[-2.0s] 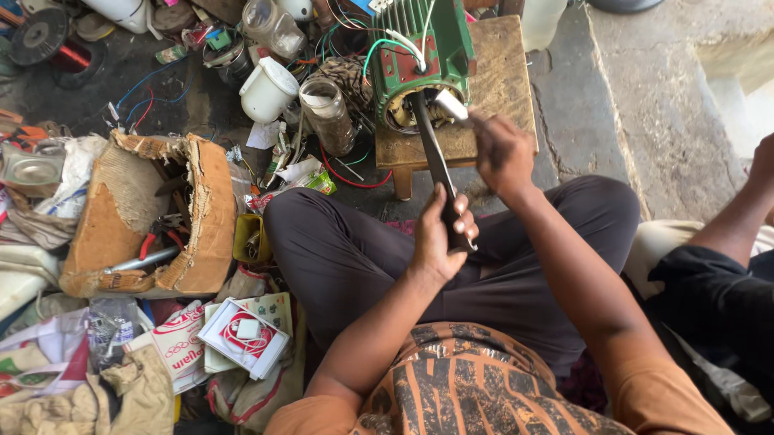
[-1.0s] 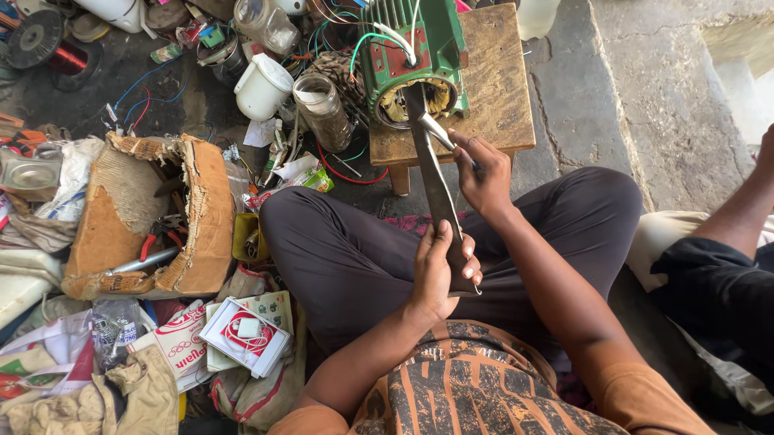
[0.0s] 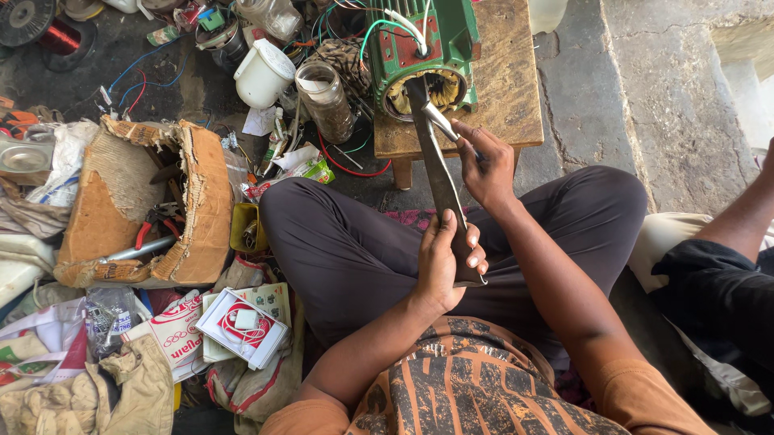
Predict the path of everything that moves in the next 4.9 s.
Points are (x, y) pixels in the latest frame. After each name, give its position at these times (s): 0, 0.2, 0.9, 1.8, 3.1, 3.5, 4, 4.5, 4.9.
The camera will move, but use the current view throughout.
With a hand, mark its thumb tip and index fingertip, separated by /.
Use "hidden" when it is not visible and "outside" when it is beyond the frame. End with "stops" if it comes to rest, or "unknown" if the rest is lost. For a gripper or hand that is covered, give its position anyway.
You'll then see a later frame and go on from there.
long flat dark metal bar: (440, 184) (440, 183) (440, 184) (399, 231) (339, 237) (340, 238) (341, 234) stops
short shiny steel rod: (453, 133) (454, 133) (453, 133) (440, 123) (422, 103) (422, 113) (419, 109) (423, 112) (421, 105)
left hand: (446, 210)/(456, 225) (446, 209)/(456, 224) (444, 209)/(455, 225) (404, 281)/(404, 289) (357, 272)/(360, 286) stops
right hand: (460, 141)/(456, 121) (460, 140)/(455, 120) (460, 140)/(455, 120) (449, 150)/(450, 118) (420, 105)/(422, 80) (421, 117)/(425, 85) (418, 119)/(425, 89) (419, 117)/(424, 88) (420, 107)/(426, 77)

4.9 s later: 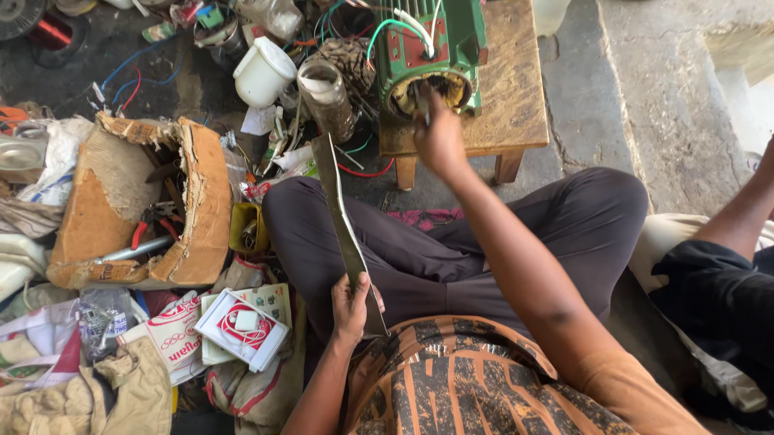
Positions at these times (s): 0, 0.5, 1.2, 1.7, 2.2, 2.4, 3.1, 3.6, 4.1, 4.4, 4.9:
long flat dark metal bar: (346, 236) (347, 237) (367, 229) (409, 224) (435, 194) (438, 184) (436, 177) stops
short shiny steel rod: (423, 109) (423, 111) (420, 118) (479, 190) (469, 187) (461, 172) (458, 158) stops
left hand: (364, 276)/(367, 291) (363, 277)/(369, 293) (379, 278)/(386, 269) (407, 270)/(419, 270) (435, 221)/(449, 224) (438, 207)/(452, 211) (438, 192)/(452, 199) stops
right hand: (422, 111)/(428, 82) (423, 122)/(429, 87) (417, 124)/(427, 91) (479, 216)/(487, 179) (472, 201)/(471, 171) (464, 187)/(464, 156) (460, 174)/(459, 143) stops

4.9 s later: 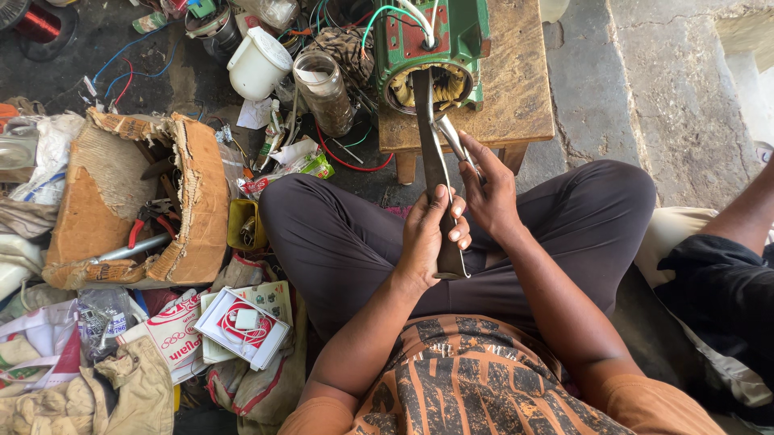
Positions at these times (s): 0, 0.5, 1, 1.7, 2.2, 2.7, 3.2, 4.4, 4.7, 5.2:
short shiny steel rod: (458, 147) (457, 148) (477, 138) (520, 116) (524, 112) (522, 114) (519, 115) (473, 124) (470, 129) (485, 120)
right hand: (461, 164)/(463, 133) (460, 164)/(460, 133) (479, 152)/(482, 138) (514, 131)/(519, 119) (519, 128)/(528, 114) (518, 128)/(526, 115) (516, 129)/(522, 116) (476, 140)/(471, 110) (476, 139)/(473, 109) (489, 130)/(491, 100)

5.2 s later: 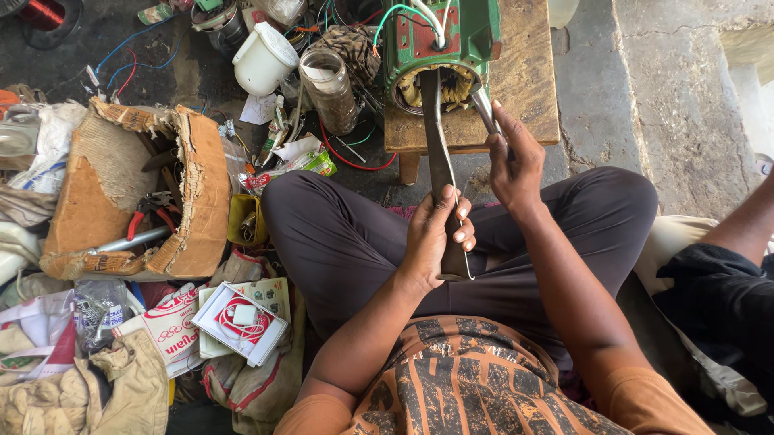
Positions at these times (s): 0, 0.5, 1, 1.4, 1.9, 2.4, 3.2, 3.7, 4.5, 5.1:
short shiny steel rod: (491, 123) (494, 122) (496, 118) (495, 118) (494, 118) (493, 117) (494, 117) (495, 118) (484, 124) (523, 109)
right hand: (495, 133)/(498, 104) (499, 133)/(503, 103) (498, 131)/(505, 100) (499, 132)/(504, 101) (497, 131)/(504, 100) (498, 130)/(503, 100) (497, 130)/(503, 100) (497, 129)/(503, 99) (489, 134)/(488, 105) (520, 124)/(527, 115)

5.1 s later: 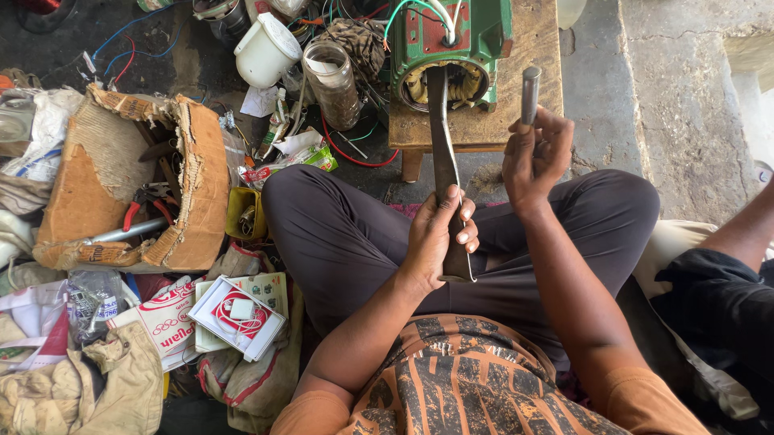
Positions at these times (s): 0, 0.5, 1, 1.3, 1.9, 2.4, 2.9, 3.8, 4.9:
short shiny steel rod: (528, 110) (530, 109) (526, 108) (526, 107) (481, 117) (465, 123) (464, 123) (488, 112) (489, 112)
right hand: (525, 125)/(532, 117) (527, 124)/(537, 114) (524, 124)/(533, 114) (523, 123)/(532, 113) (488, 125)/(487, 114) (473, 136)/(471, 114) (472, 136)/(470, 112) (489, 123)/(493, 116) (490, 123)/(495, 117)

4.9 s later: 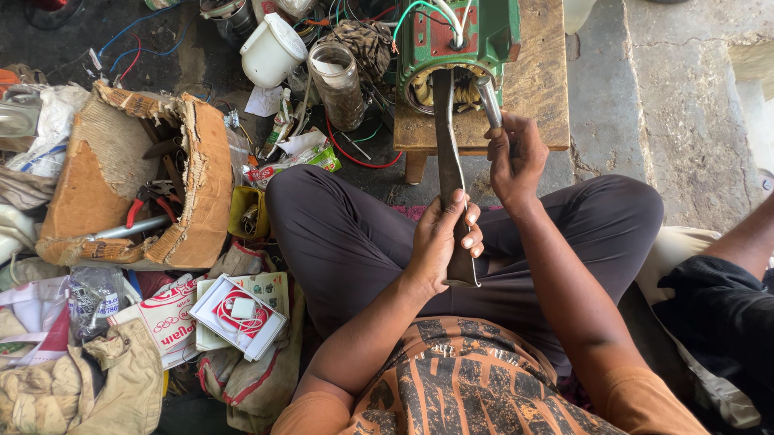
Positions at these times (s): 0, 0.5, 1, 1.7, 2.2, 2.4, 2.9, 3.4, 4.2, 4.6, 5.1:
short shiny steel rod: (493, 115) (499, 115) (492, 119) (504, 114) (491, 113) (490, 119) (499, 115) (474, 123) (493, 118) (498, 116) (503, 114)

